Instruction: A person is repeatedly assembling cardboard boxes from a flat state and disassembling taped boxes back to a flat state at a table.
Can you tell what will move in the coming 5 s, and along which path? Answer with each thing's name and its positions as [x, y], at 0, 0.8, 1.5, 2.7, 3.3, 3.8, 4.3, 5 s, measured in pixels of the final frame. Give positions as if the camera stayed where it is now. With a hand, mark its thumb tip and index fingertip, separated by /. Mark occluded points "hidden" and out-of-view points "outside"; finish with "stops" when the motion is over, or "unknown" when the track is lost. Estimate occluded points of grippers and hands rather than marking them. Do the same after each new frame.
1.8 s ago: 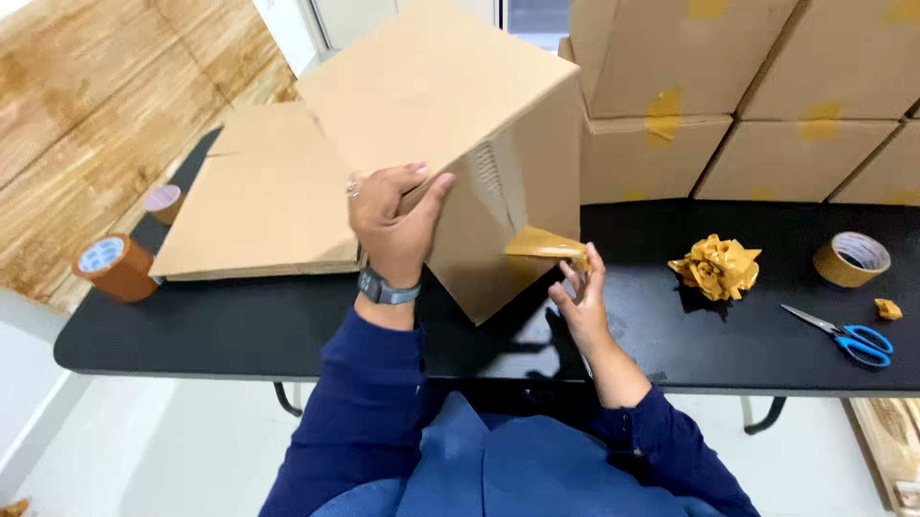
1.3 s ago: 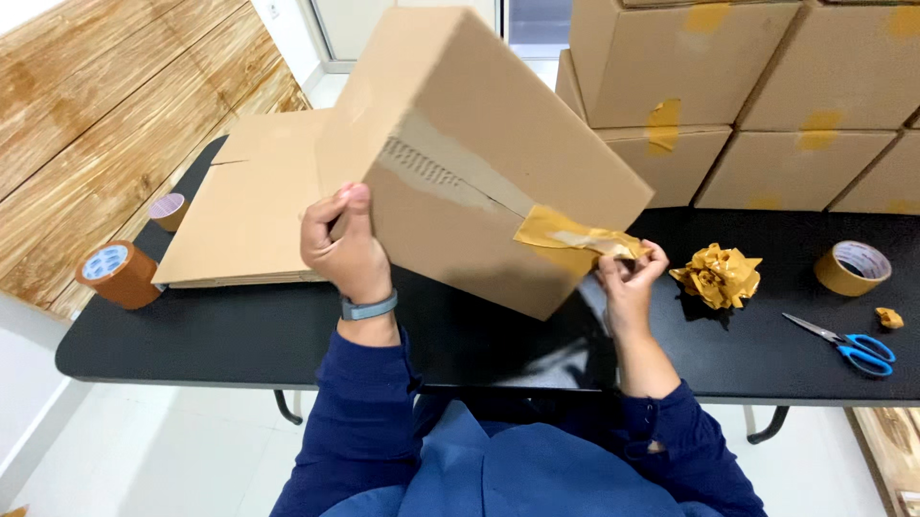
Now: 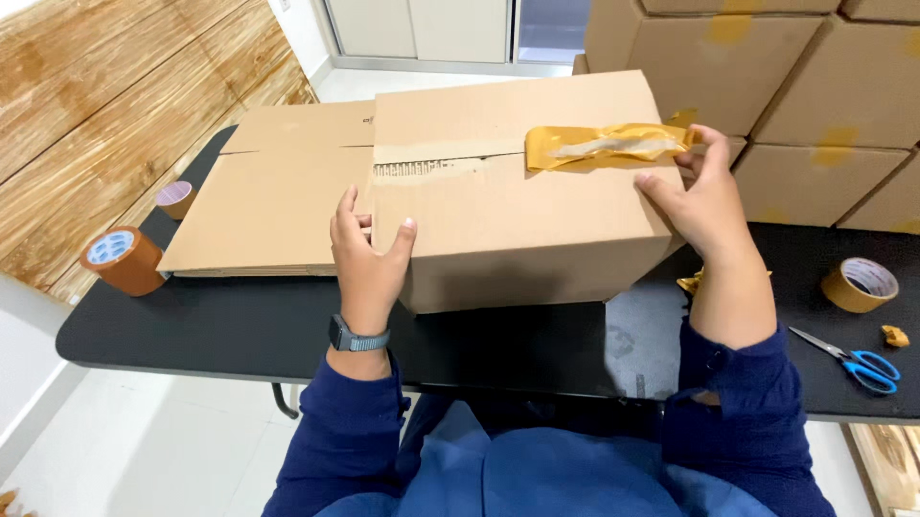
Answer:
strip of yellow-brown packing tape: [609, 145] [540, 119] [543, 99] [805, 195] [684, 208] [638, 199] [727, 237] [743, 269]
crumpled ball of used tape: [696, 283] [696, 283] [696, 283] [696, 283] [696, 283] [696, 283] [696, 283] [729, 278]
left hand: [408, 226]/[351, 186] [512, 178]/[494, 149] [506, 183]/[492, 148] [517, 244]/[498, 187] [482, 238]/[476, 171] [482, 248]/[474, 178] [484, 250]/[478, 177] [489, 254]/[480, 179]
right hand: [643, 178]/[696, 132] [538, 148]/[583, 99] [553, 110]/[553, 119] [859, 196]/[846, 198] [674, 244]/[736, 196] [632, 200]/[631, 199] [725, 241]/[731, 236] [739, 282]/[776, 260]

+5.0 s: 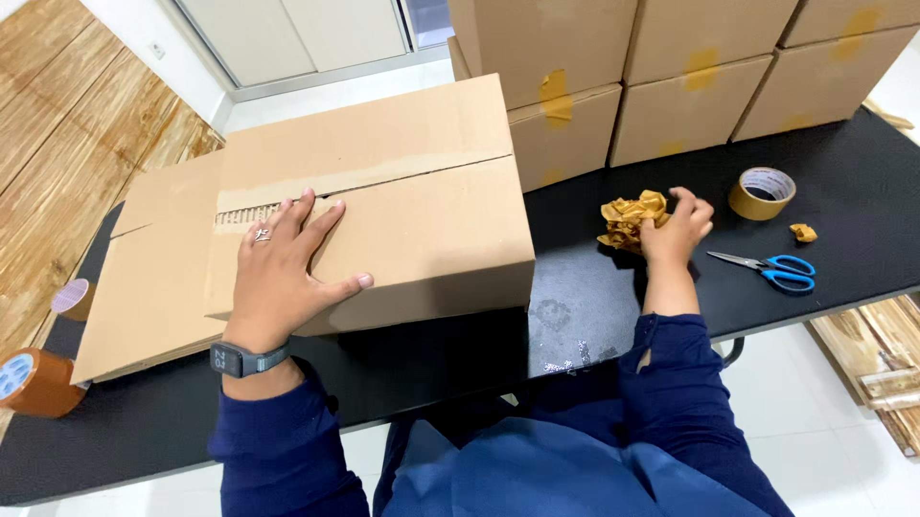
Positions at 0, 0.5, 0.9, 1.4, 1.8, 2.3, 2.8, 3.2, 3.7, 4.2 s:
brown cardboard box: [377, 205] [373, 213] [366, 216] [367, 210] [362, 211] [360, 214] [360, 220] [360, 227] [364, 233] [368, 237]
crumpled ball of used tape: [632, 224] [631, 222] [624, 221] [625, 225] [630, 235] [630, 230] [626, 232] [576, 266] stops
left hand: [371, 281]/[342, 206] [371, 284]/[342, 209] [368, 282]/[340, 210] [364, 284]/[337, 208] [360, 281]/[333, 207] [360, 282]/[334, 208] [362, 284]/[333, 212] [362, 287]/[330, 213] [239, 240]/[151, 230] [228, 266]/[204, 243]
right hand: [650, 222]/[675, 192] [659, 204]/[670, 192] [641, 209]/[648, 210] [636, 219]/[651, 217] [645, 236]/[652, 235] [632, 241]/[649, 228] [629, 243]/[645, 225] [538, 188]/[521, 174] [452, 214]/[490, 121] [564, 165]/[554, 115]

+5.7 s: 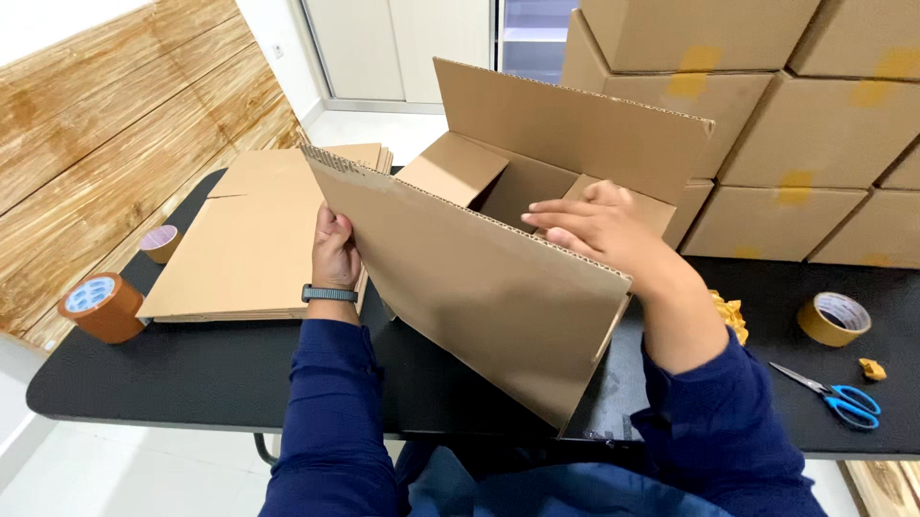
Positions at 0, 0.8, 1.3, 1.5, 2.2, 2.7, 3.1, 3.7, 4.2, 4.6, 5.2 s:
brown cardboard box: [503, 251] [503, 229] [500, 227] [511, 232] [539, 225] [541, 229] [529, 231] [545, 220] stops
left hand: [336, 213]/[338, 189] [347, 204]/[348, 186] [353, 208]/[353, 192] [364, 218]/[365, 204] [454, 217]/[466, 211] [424, 150]/[439, 153] [324, 177]/[356, 141] [441, 287]/[387, 241] [423, 280]/[383, 244] [429, 293]/[378, 243] [424, 274]/[357, 248]
right hand: [548, 229]/[532, 224] [698, 167]/[675, 142] [584, 267]/[599, 228] [578, 235]/[602, 185] [682, 172]/[693, 153] [683, 174]/[697, 152] [680, 174]/[694, 152] [643, 258]/[706, 219] [624, 280]/[676, 260] [623, 282]/[675, 254] [640, 274]/[675, 253]

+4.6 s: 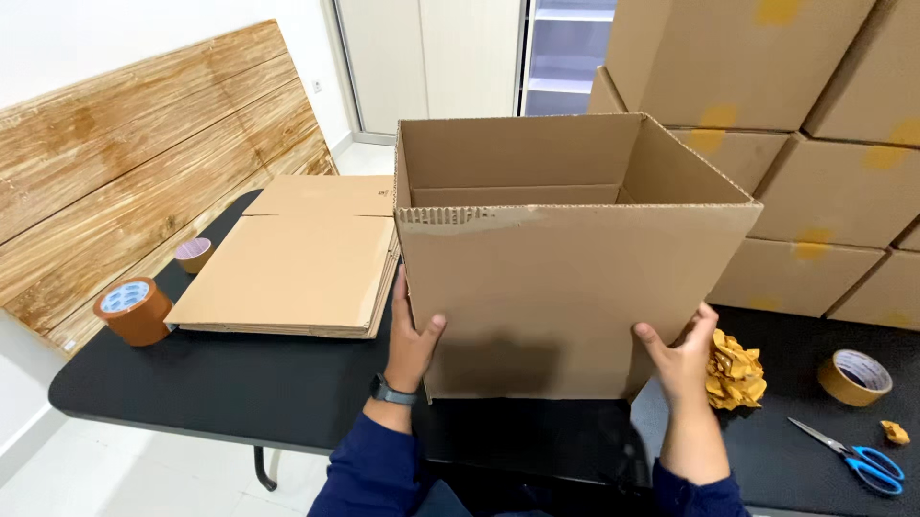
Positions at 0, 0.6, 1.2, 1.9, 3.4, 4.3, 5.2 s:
brown cardboard box: [558, 261] [561, 259] [574, 248] [481, 259] [313, 295] [300, 251] [301, 244]
left hand: [443, 315]/[398, 265] [439, 298]/[376, 269] [411, 267]/[394, 255] [308, 300]/[272, 280] [298, 379]/[284, 383] [277, 324]/[251, 335] [311, 323]/[299, 304]
right hand: [634, 321]/[687, 296] [652, 314]/[686, 297] [672, 349]/[690, 328] [623, 373]/[626, 355] [378, 329]/[399, 337] [367, 294]/[386, 279] [367, 332]/[366, 307]

